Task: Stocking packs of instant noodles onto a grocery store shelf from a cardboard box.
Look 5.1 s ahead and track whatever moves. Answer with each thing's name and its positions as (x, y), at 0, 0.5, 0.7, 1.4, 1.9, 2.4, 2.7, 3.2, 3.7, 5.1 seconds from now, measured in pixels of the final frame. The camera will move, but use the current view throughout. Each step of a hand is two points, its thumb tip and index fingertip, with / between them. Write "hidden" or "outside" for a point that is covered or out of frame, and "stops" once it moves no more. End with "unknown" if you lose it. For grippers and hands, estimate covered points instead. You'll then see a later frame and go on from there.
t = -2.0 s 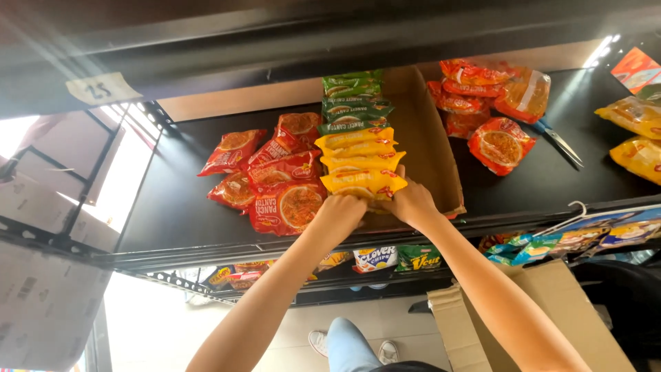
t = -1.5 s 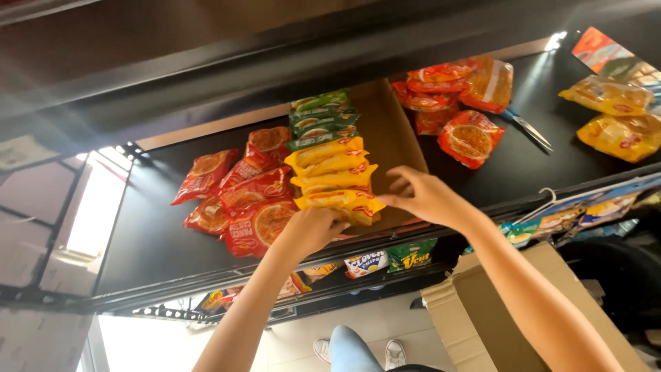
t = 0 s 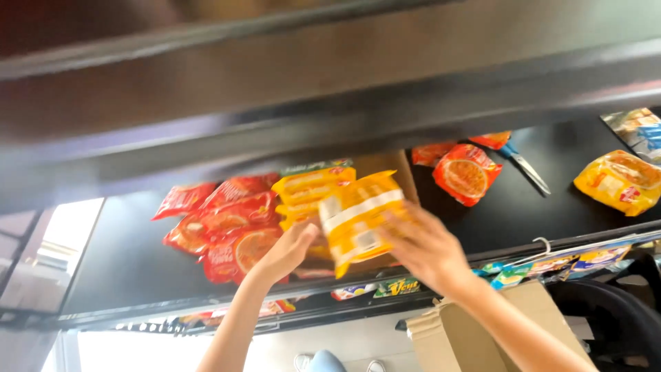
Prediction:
yellow noodle pack: (362, 220) (348, 243) (368, 226) (331, 259) (331, 262) (331, 263) (324, 263) stops
yellow noodle pack: (620, 182) (620, 182) (620, 182) (620, 182) (620, 182) (620, 182) (620, 182) (629, 195) (591, 197) (375, 360)
yellow noodle pack: (310, 236) (321, 237) stops
left hand: (322, 231)/(334, 227) (314, 217)/(329, 210) (294, 208)/(327, 208) (321, 256)/(324, 232) (354, 269)/(331, 212) (356, 268)/(337, 217) (423, 284)/(427, 243) (439, 283)/(438, 236) (438, 281)/(434, 236) (355, 345)/(358, 325)
right hand: (396, 247)/(385, 225) (385, 245)/(374, 214) (399, 228)/(398, 204) (355, 255)/(360, 230) (370, 211)/(368, 200) (391, 199)/(381, 193) (480, 220)/(465, 210) (598, 216)/(626, 187) (604, 211)/(604, 207) (418, 340)/(417, 327)

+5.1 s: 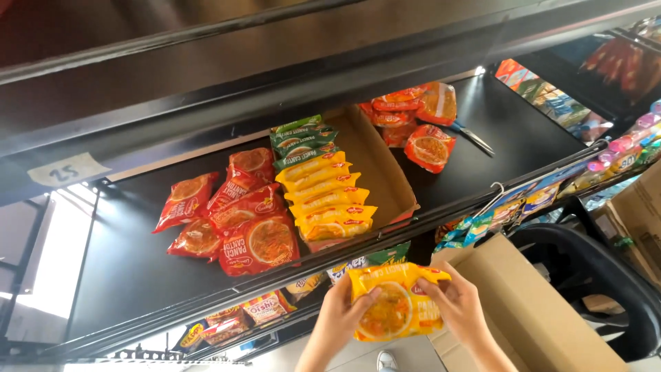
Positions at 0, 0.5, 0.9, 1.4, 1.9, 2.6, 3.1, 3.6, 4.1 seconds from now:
yellow noodle pack: (397, 301) (383, 274) (397, 271) (383, 273) (395, 301) (462, 229) (458, 227) (416, 220) (412, 226)
orange-red noodle pack: (430, 148) (430, 148) (429, 145) (442, 156) (453, 165) stops
left hand: (376, 294)/(374, 279) (344, 271)/(344, 261) (358, 269)/(356, 260) (346, 273)/(349, 267) (351, 288)/(359, 276) (360, 248)/(347, 229) (396, 239)/(366, 219) (376, 220)/(370, 215) (280, 231)/(263, 206)
right hand: (425, 283)/(421, 275) (444, 179)/(445, 172) (424, 174)/(412, 152) (420, 189)/(415, 162) (406, 293)/(394, 272) (480, 246)/(471, 217) (474, 243)/(468, 215) (439, 216)/(433, 205) (429, 217)/(425, 208)

